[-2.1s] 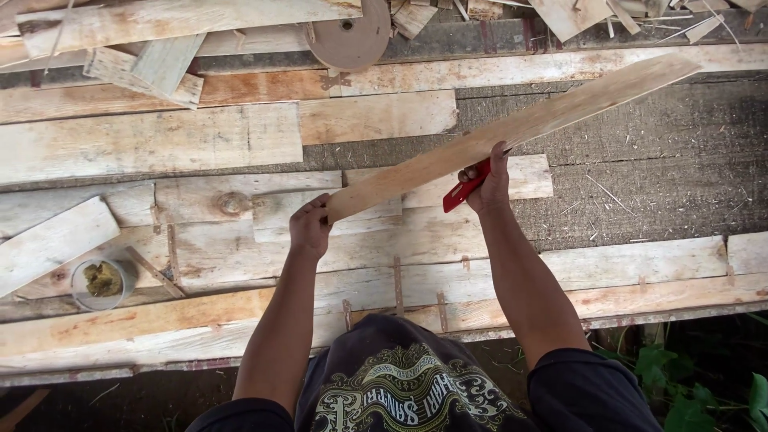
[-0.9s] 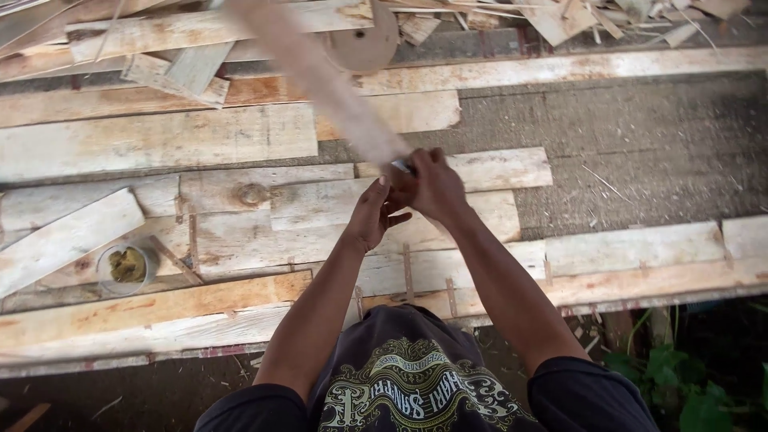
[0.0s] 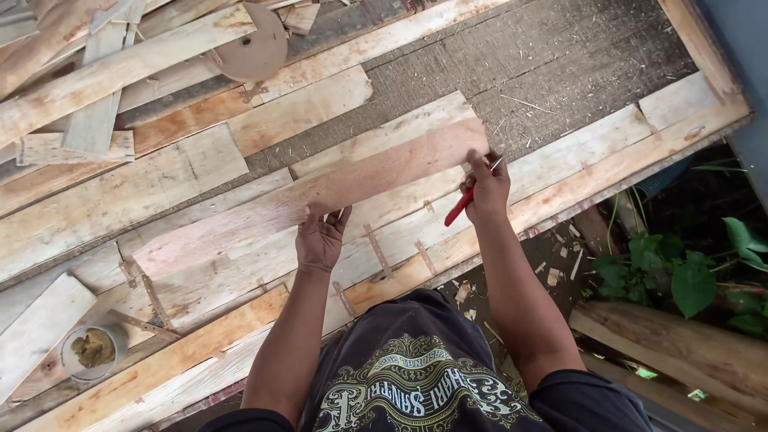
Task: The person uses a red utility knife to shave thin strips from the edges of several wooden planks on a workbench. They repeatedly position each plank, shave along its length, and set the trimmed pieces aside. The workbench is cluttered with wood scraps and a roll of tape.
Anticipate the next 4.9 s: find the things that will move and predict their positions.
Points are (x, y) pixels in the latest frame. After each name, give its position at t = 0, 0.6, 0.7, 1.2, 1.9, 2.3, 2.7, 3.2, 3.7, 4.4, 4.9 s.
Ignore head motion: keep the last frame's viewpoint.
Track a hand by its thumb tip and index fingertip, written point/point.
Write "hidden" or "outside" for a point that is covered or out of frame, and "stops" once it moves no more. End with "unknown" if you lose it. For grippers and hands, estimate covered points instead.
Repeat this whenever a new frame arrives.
long pinkish wood veneer strip: (314, 196) (394, 151) (423, 129) (434, 92) (445, 79) (448, 75) stops
red utility knife: (468, 196) (528, 148) (550, 123) (558, 81) (571, 65) (534, 54) (525, 58) (536, 66) (538, 55) (528, 51) (540, 68)
left hand: (313, 207)/(314, 195) (402, 158)/(401, 150) (429, 141)/(429, 135) (429, 109)/(430, 109) (525, 51)/(513, 37) stops
right hand: (471, 153)/(480, 150) (529, 111)/(533, 111) (552, 91)/(556, 90) (545, 56)/(546, 54) (566, 53)/(565, 58) (533, 62)/(536, 64) (527, 69)/(531, 67) (546, 76)/(542, 76) (539, 64)/(542, 65) (528, 60)/(533, 59) (548, 78)/(546, 78)

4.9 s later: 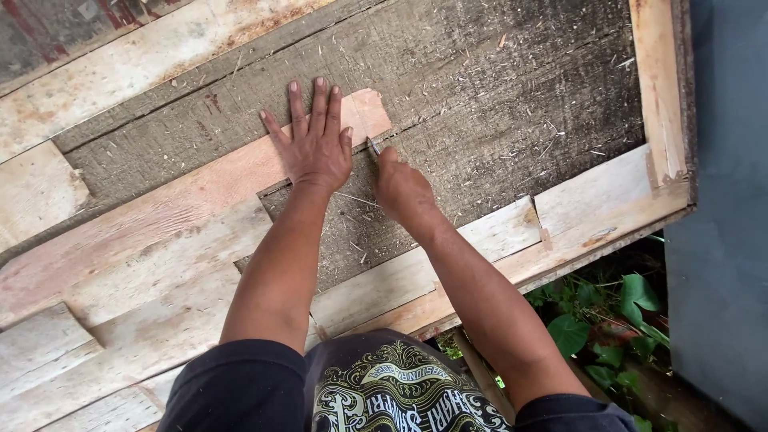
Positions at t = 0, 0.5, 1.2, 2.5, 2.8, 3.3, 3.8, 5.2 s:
red utility knife: (374, 152) (369, 120) (361, 115) (383, 146) (362, 119) (363, 122) (368, 133) (361, 118)
right hand: (383, 175)/(384, 170) (369, 147)/(380, 140) (364, 142)/(375, 133) (376, 171)/(387, 168) (359, 142)/(370, 140) (361, 147)/(371, 141) (368, 161)/(378, 152) (349, 135)/(367, 140)

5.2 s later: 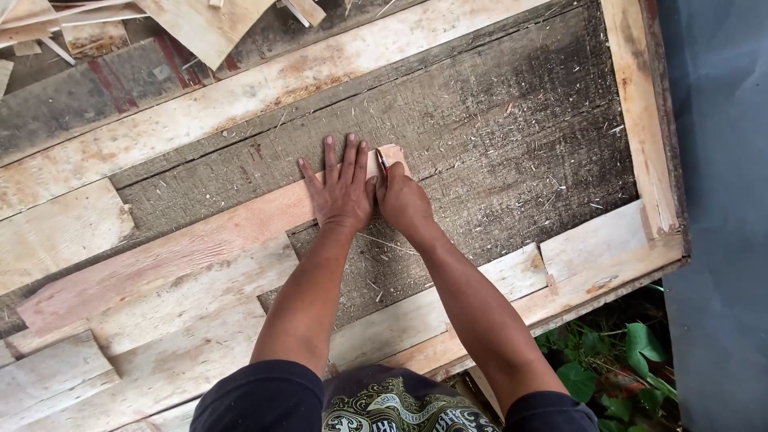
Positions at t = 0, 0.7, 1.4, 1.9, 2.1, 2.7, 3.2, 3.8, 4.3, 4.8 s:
red utility knife: (383, 167) (384, 173) (397, 206) (381, 165) (381, 162) (395, 198) (418, 172) (452, 240) (527, 390) (426, 244)
small pinkish veneer offcut: hidden hidden hidden hidden hidden (398, 166) (395, 165) (447, 214) hidden hidden
left hand: (372, 178)/(363, 141) (373, 175)/(364, 142) (373, 175)/(364, 141) (372, 175)/(364, 141) (374, 178)/(365, 141) (374, 175)/(363, 141) (374, 178)/(364, 144) (374, 183)/(360, 147) (438, 282)/(442, 261) (293, 282)/(281, 264)
right hand: (372, 181)/(387, 186) (384, 195)/(393, 188) (395, 231)/(406, 224) (376, 181)/(389, 182) (379, 178)/(390, 176) (394, 221)/(403, 216) (393, 188)/(419, 179) (438, 221)/(450, 228) (548, 374)/(537, 386) (408, 228)/(420, 225)

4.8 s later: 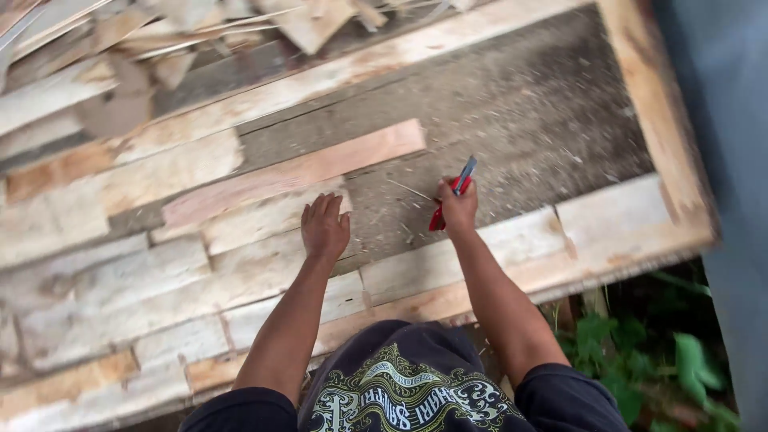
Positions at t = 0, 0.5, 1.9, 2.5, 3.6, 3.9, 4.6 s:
long pinkish wood veneer strip: (298, 173) (292, 171) (242, 143) (236, 220) (187, 181) (184, 181) (201, 188)
red utility knife: (454, 194) (433, 150) (350, 247) (265, 274) (220, 184) stops
left hand: (347, 215)/(340, 198) (328, 208)/(316, 193) (250, 216)/(242, 197) (201, 267)/(183, 234) (153, 244)/(138, 231) (150, 242)/(136, 231) (148, 242)/(120, 230)
right hand: (440, 179)/(450, 179) (422, 141)/(431, 141) (331, 246)/(342, 243) (248, 276)/(261, 262) (225, 197)/(211, 166) (223, 201)/(211, 168) (218, 206)/(209, 176)

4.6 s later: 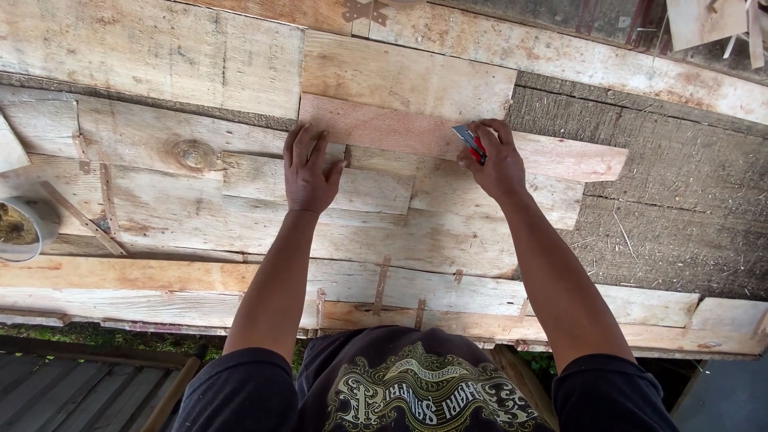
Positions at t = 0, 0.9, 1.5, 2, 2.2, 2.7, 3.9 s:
red utility knife: (474, 145) (480, 146) (521, 151) (517, 151) (518, 149) stops
left hand: (345, 160)/(327, 133) (344, 155)/(339, 126) (339, 155)/(337, 123) (342, 156)/(331, 124) (345, 156)/(335, 127) (344, 159)/(347, 131) (367, 156)/(358, 125)
right hand: (458, 164)/(472, 125) (465, 161)/(480, 126) (504, 167)/(524, 130) (499, 166)/(519, 130) (501, 166)/(521, 129) (504, 164)/(525, 130) (509, 165)/(528, 130)

